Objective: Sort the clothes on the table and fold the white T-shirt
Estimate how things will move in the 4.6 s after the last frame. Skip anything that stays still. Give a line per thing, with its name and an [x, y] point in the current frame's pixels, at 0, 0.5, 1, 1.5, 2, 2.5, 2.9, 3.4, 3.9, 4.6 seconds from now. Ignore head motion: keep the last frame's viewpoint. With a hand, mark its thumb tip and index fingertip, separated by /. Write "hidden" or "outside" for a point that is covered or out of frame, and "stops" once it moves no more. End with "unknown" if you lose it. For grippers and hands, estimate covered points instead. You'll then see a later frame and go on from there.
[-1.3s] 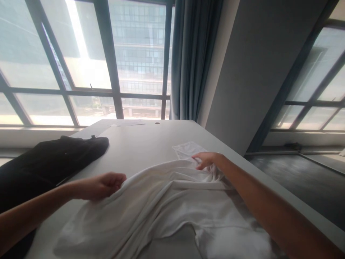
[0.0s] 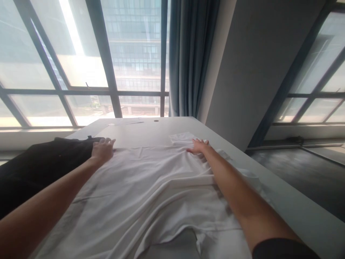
white T-shirt: [154, 194] [157, 183] [158, 178] [163, 179] [163, 181] [163, 187] [167, 189] [169, 182] [165, 178] [166, 180]
left hand: [119, 146]/[117, 143] [132, 154]/[129, 149] [129, 150]/[129, 147] [110, 207]/[114, 187] [79, 229]/[95, 193] outside/[82, 197] [66, 236]/[79, 213] [72, 220]/[74, 211] [67, 243]/[79, 220] [59, 229]/[63, 222]
right hand: [186, 150]/[191, 139] [180, 150]/[183, 142] [178, 147]/[179, 144] [221, 179]/[218, 173] [243, 196]/[241, 186] [260, 212]/[267, 207] [258, 198]/[245, 186] [261, 202]/[238, 180] [253, 186]/[248, 185] unknown

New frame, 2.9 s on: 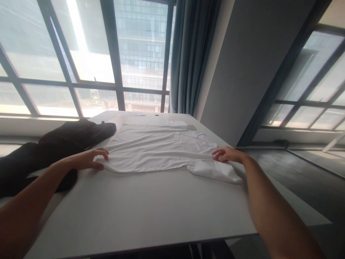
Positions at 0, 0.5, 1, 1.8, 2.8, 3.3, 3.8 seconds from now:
left hand: [104, 167]/[107, 162] [108, 158]/[105, 159] [106, 168]/[108, 164] [103, 159]/[101, 161] [108, 163]/[109, 159] [96, 158]/[94, 158] unknown

